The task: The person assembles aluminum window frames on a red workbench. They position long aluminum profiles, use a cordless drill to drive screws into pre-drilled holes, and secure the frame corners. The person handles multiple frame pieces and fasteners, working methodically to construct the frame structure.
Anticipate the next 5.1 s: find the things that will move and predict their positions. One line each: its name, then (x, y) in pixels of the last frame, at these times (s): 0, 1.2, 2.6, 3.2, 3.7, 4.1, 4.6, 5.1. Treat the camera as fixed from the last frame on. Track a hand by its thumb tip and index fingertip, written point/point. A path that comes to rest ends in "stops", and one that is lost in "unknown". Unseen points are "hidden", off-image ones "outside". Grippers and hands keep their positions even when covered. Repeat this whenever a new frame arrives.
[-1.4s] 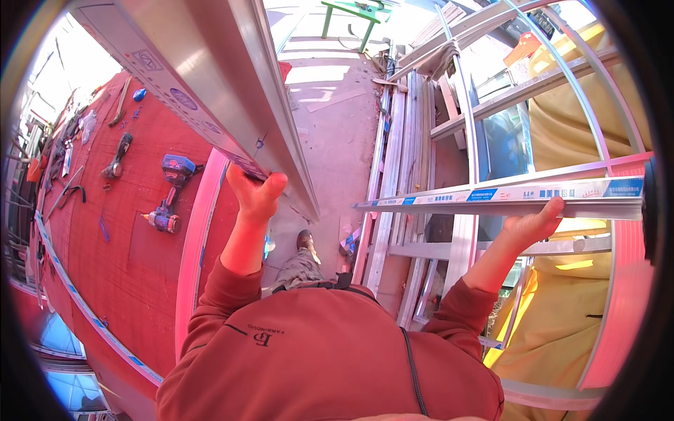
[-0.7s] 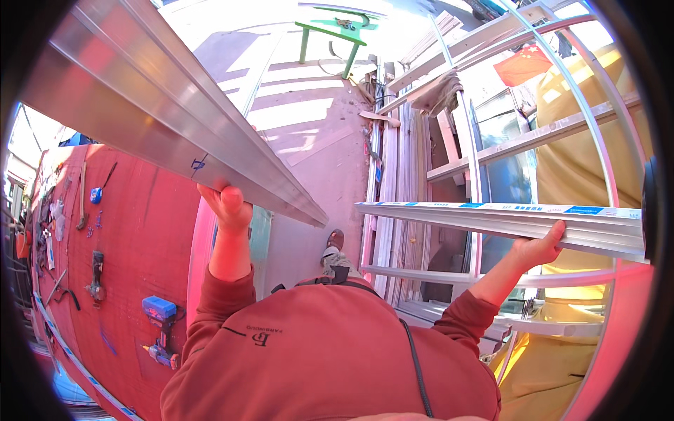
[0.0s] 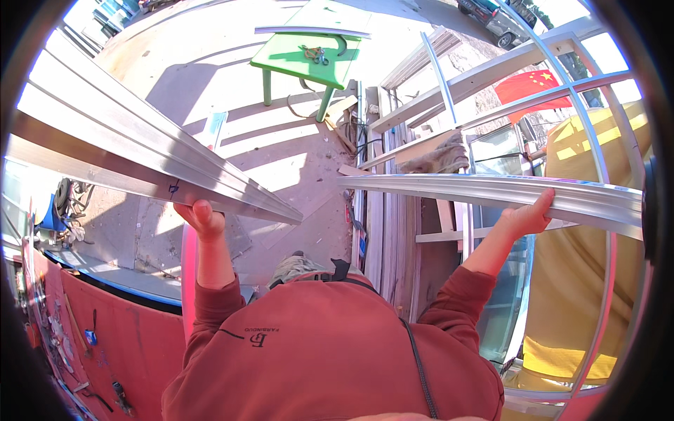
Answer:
aluminum profile with red and navy labels: (174, 174) (254, 45) (135, 213) (158, 249) (193, 247) (219, 285) (222, 316) (144, 334)
aluminum track profile with blue labels: (511, 193) (495, 117) hidden hidden hidden hidden hidden hidden
left hand: (196, 204)/(186, 152) (274, 71)/(270, 73) (132, 274)/(122, 222) (161, 255)/(154, 235) (215, 365)/(195, 343) (319, 416)/(304, 411) (427, 395)/(419, 393) (375, 371)/(376, 371)
right hand: (548, 188)/(552, 189) (494, 107)/(492, 115) (301, 178)/(281, 154) (272, 143)/(245, 124) (219, 40)/(233, 24) (161, 127)/(157, 146) (112, 239)/(124, 251) (102, 310)/(109, 312)

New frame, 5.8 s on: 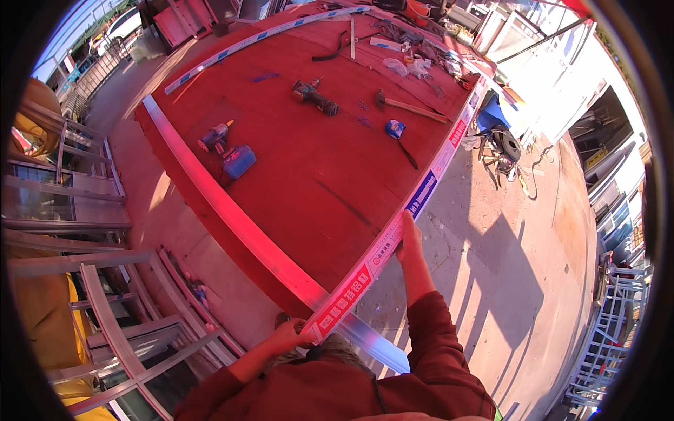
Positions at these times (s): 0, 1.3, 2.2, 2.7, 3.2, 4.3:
aluminum profile with red and navy labels: (419, 198) (393, 237) (385, 248) (379, 255) (380, 252) (385, 247)
long pre-drilled aluminum profile: (253, 237) (254, 254) (258, 259) (258, 254) (260, 255) (257, 249)
left hand: (316, 334)/(312, 326) (274, 292)/(289, 271) (283, 307)/(302, 284) (287, 301)/(304, 280) (287, 299)/(304, 277) (291, 301)/(301, 283)
right hand: (405, 213)/(397, 217) (349, 272)/(369, 274) (347, 266)/(367, 270) (353, 261)/(364, 269) (354, 257)/(363, 268) (350, 263)/(365, 274)

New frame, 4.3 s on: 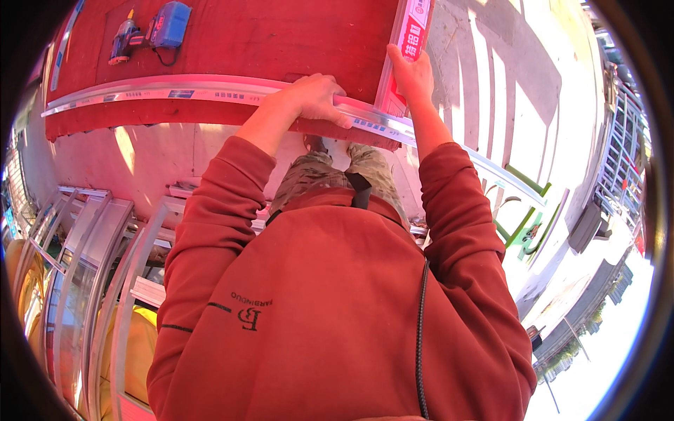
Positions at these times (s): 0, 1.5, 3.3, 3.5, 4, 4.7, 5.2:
aluminum profile with red and navy labels: (415, 21) outside outside stops
long pre-drilled aluminum profile: (263, 93) (264, 88) (189, 86) stops
blue cordless driver with yellow bit: (147, 34) (147, 34) (271, 24) (271, 23) (271, 25) (189, 18) (229, 147)
small blue screw: hidden hidden outside outside outside outside (228, 16)
left hand: (345, 127)/(340, 99) (341, 110)/(335, 103) outside outside outside outside outside
right hand: (389, 48)/(408, 57) (369, 51)/(402, 50) (262, 36)/(279, 13) (259, 39)/(279, 15) (263, 38)/(277, 15) (191, 24)/(194, 27) (220, 132)/(221, 140)

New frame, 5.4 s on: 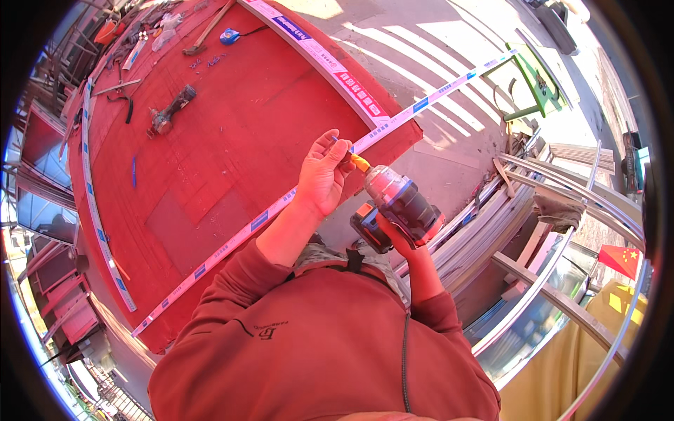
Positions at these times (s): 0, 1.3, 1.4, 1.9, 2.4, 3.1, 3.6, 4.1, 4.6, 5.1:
aluminum profile with red and navy labels: (293, 32) (293, 32) (293, 32) (293, 32) (293, 32) (297, 28) (321, 40) (337, 54) (350, 58) (364, 56)
long pre-drilled aluminum profile: (286, 200) (349, 175) (349, 173) (356, 176) (367, 169) (365, 162) (372, 167) (374, 177) (371, 179) (368, 177)
blue cordless driver with yellow bit: (395, 210) (408, 203) (406, 200) (408, 196) (407, 197) (404, 202) (418, 207) (407, 226) stops
small blue screw: (337, 141) (403, 153) (400, 149) (400, 145) (394, 144) (385, 146) (401, 158) hidden hidden hidden
left hand: (339, 142)/(336, 133) (372, 145)/(362, 142) (371, 145)/(359, 140) (372, 148)/(361, 144) (384, 132)/(367, 124) (398, 125)/(381, 121) (410, 146)/(394, 134) (414, 151)/(394, 137) stops
right hand: (376, 221)/(381, 199) (395, 206)/(394, 204) (393, 204)/(392, 200) (395, 199)/(394, 194) (392, 201)/(389, 193) (388, 204)/(383, 201) (402, 210)/(410, 198) (391, 227)/(393, 216) (396, 219)/(393, 212) (390, 220)/(390, 212)

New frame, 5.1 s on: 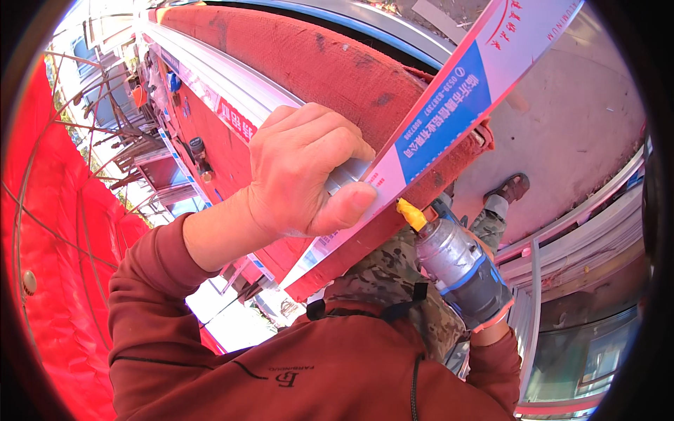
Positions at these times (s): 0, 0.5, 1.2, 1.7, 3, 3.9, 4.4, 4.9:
aluminum profile with red and navy labels: (179, 58) (167, 69) (182, 59) (182, 59) (182, 59) (187, 59) (192, 57) (181, 51)
long pre-drilled aluminum profile: (329, 242) (335, 237) (320, 254) (320, 254) (317, 218) (333, 234) stops
blue cordless driver with yellow bit: (461, 272) (495, 229) (451, 326) (427, 327) (445, 286) (436, 288) (426, 278) (438, 276)
small blue screw: hidden hidden hidden (328, 291) (359, 173) (343, 177) (329, 188) (346, 188)
left hand: (385, 190)/(352, 161) (427, 154)/(390, 141) (248, 159)/(248, 159) (308, 270)/(334, 274) (335, 188)/(304, 152) (382, 185)/(357, 138) (383, 193)/(361, 151) (386, 180)/(366, 149)
right hand: (421, 273)/(435, 247) (478, 228)/(486, 211) (432, 333)/(448, 305) (402, 322)/(417, 294) (409, 275)/(424, 249) (416, 266)/(422, 246) (416, 265)/(422, 249) (427, 254)/(432, 241)

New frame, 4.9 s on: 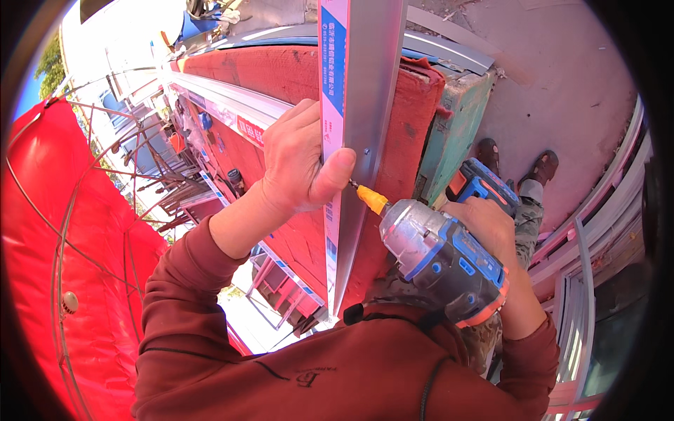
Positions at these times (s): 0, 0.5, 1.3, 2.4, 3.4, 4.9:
aluminum profile with red and navy labels: (198, 93) (197, 106) (220, 292) stops
long pre-drilled aluminum profile: (342, 226) (313, 242) (303, 291) (350, 295) (322, 340) (322, 340)
blue cordless driver with yellow bit: (451, 250) (471, 247) (597, 295) (273, 302) (304, 287) (304, 287)
ribbed aluminum profile with blue labels: (276, 263) (276, 263) (276, 263) (276, 263) (276, 263) (279, 307)
left hand: (359, 152)/(349, 137) (354, 134)/(336, 111) (385, 270)/(378, 242) (372, 274)/(358, 264) (369, 346)/(365, 345) (311, 321)/(307, 312)
right hand: (442, 235)/(444, 220) (460, 248)/(464, 215) (546, 325)/(566, 297) (297, 265)/(285, 252) (319, 289)/(318, 278) (321, 328)/(323, 322)

